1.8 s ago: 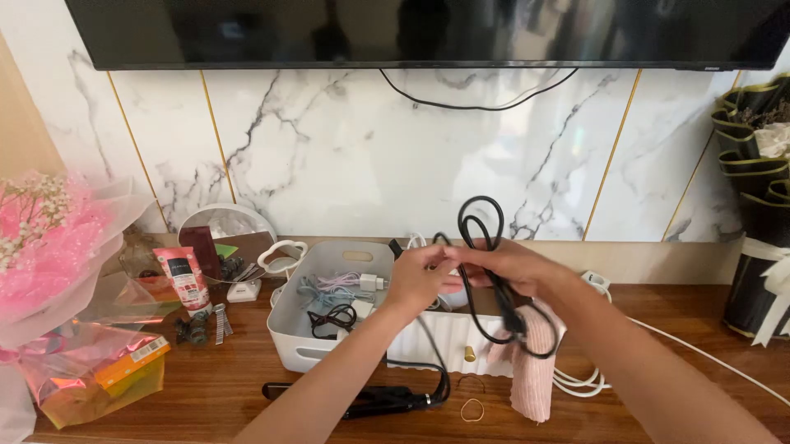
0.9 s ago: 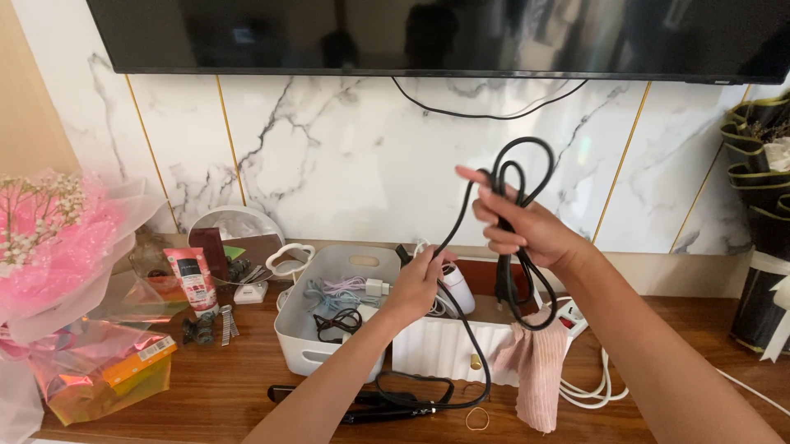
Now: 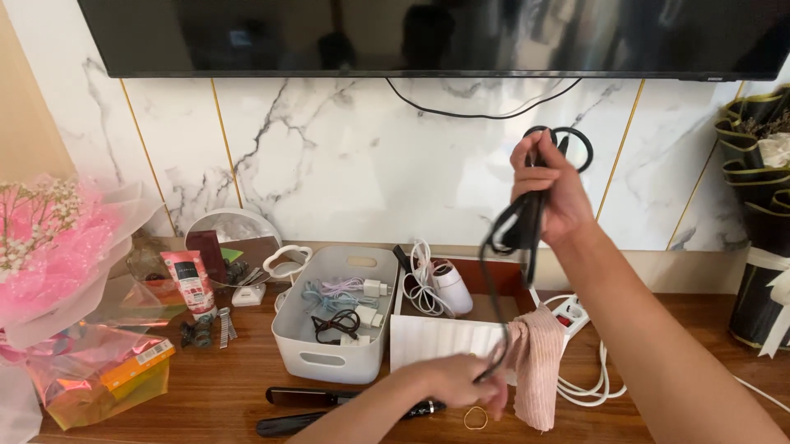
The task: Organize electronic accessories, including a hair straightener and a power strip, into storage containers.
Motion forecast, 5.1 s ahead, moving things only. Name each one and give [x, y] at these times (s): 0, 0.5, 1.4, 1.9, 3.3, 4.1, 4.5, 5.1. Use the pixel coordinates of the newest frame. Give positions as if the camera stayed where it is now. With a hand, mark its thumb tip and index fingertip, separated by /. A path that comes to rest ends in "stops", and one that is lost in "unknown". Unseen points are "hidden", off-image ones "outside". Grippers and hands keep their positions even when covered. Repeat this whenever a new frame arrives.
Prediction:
black straightener power cord: [533, 197] [526, 252] [468, 291] [471, 304] [426, 359] [406, 336] stops
left hand: [504, 388]/[502, 393] [415, 285]/[419, 293] [444, 268]/[458, 245] [397, 321]/[417, 360] [442, 368]/[454, 342] [414, 311]/[409, 315] [433, 323]/[422, 312] [426, 317]/[421, 315]
right hand: [548, 131]/[543, 139] [491, 218]/[497, 237] [436, 256]/[444, 274] [454, 252]/[454, 275] [436, 348]/[418, 346] [440, 342]/[425, 350] [418, 350]/[414, 346] [403, 375]/[408, 359]

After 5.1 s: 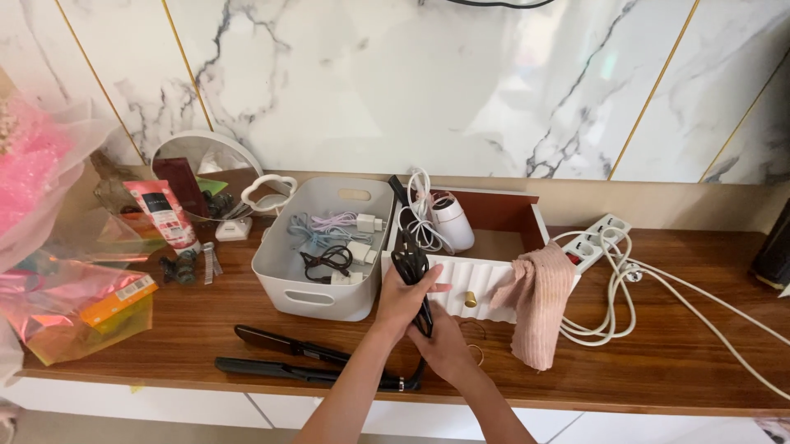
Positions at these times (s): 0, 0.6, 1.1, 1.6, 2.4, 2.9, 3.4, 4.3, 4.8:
black straightener power cord: [416, 284] [415, 289] [427, 282] [428, 287] [423, 305] [420, 301] [423, 303] [421, 308] [417, 311]
thin black twist tie: [473, 323] [474, 321] [475, 320] [423, 296] [411, 296] [414, 323] [420, 313] stops
left hand: [438, 267]/[431, 265] [427, 283]/[431, 285] [434, 291]/[425, 287] [431, 309]/[431, 291] [408, 290]/[421, 293] [405, 293]/[432, 297] [409, 288]/[430, 278] [407, 288]/[433, 304] [403, 298]/[424, 309]
right hand: [410, 327]/[416, 310] [446, 324]/[452, 311] [473, 327]/[478, 322] [429, 303]/[424, 300] [423, 302]/[415, 291] [414, 329]/[424, 314] [424, 317]/[424, 311] [432, 314]/[424, 312] [424, 315]/[420, 318]

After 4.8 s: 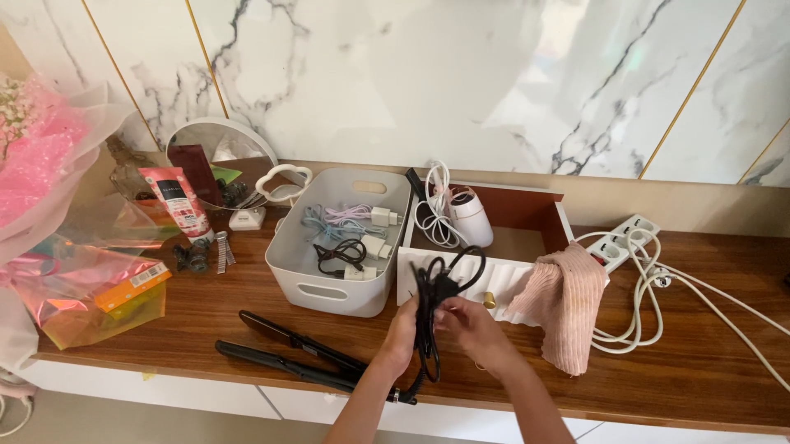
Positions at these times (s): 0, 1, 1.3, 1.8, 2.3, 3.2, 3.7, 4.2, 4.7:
black straightener power cord: [430, 308] [424, 310] [420, 311] [419, 312] [415, 316] [413, 313] [405, 308] [410, 315] [404, 317]
left hand: [415, 294]/[436, 306] [422, 295]/[440, 306] [426, 290]/[446, 296] [414, 273]/[448, 314] [412, 274]/[426, 320] [387, 303]/[421, 298] [410, 303]/[415, 301] [419, 304]/[424, 302] [415, 299]/[443, 302]
right hand: [436, 312]/[432, 316] [434, 317]/[424, 312] [429, 317]/[417, 313] [426, 317]/[416, 315] [421, 322]/[418, 324] [421, 311]/[415, 313] [420, 307]/[413, 309] [425, 314]/[421, 317] [426, 321]/[416, 317]

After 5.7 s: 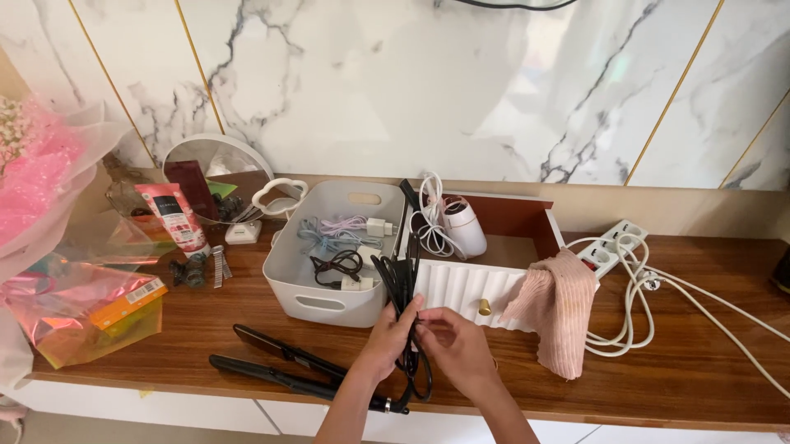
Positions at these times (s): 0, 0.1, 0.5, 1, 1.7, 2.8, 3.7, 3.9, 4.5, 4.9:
black straightener power cord: [407, 321] [406, 320] [415, 318] [423, 307] [427, 306] [418, 306] stops
thin black twist tie: [416, 321] [415, 320] [424, 310] [435, 303] [437, 308] [427, 306] stops
left hand: [418, 297]/[422, 305] [416, 297]/[421, 306] [424, 290]/[427, 317] [444, 299]/[443, 295] [443, 320]/[443, 308] [427, 300]/[426, 287] [416, 294]/[426, 313] [417, 293]/[430, 309] [421, 299]/[431, 305] [421, 299]/[430, 303]
right hand: [423, 326]/[420, 319] [419, 331]/[418, 318] [428, 318]/[424, 315] [439, 307]/[431, 304] [437, 303]/[437, 304] [436, 307]/[429, 308] [430, 318]/[428, 305] [429, 314]/[431, 304] [435, 310]/[428, 309] [430, 312]/[426, 318]

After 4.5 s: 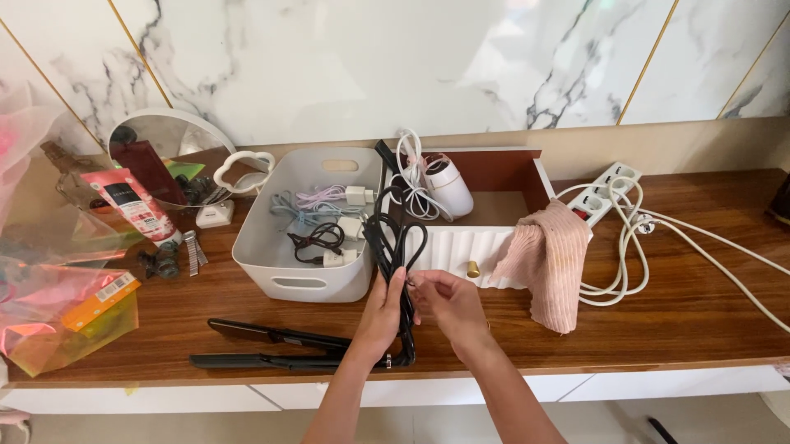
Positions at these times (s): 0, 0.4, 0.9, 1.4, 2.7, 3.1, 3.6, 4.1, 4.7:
thin black twist tie: [409, 281] [409, 281] [419, 287] [411, 293] [417, 290] [415, 292] stops
left hand: [404, 271]/[416, 276] [404, 271]/[415, 274] [411, 286]/[420, 279] stops
right hand: [419, 281]/[412, 280] [413, 283]/[411, 290] [425, 278]/[421, 287] [420, 285]/[412, 291] [426, 299]/[424, 287] [425, 296]/[423, 305] [423, 309]/[427, 285] [424, 307]/[422, 293] [434, 308]/[420, 303]

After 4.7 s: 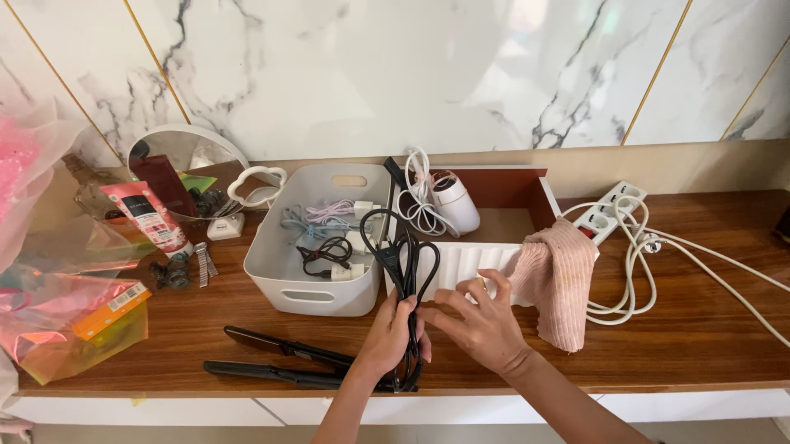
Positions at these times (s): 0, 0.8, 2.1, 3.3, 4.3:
black hair straightener: [300, 364] [300, 364] [300, 364] [300, 364] [245, 367]
black straightener power cord: [407, 291] [409, 291] [413, 293] [414, 291] [333, 331]
left hand: [411, 296]/[423, 300] [408, 294]/[425, 301] [418, 300]/[427, 304] [422, 298]/[428, 300] [328, 321]/[297, 307]
right hand: [439, 320]/[424, 315] [438, 322]/[425, 315] [436, 306]/[433, 318] [442, 305]/[441, 308] [348, 390]/[350, 312]

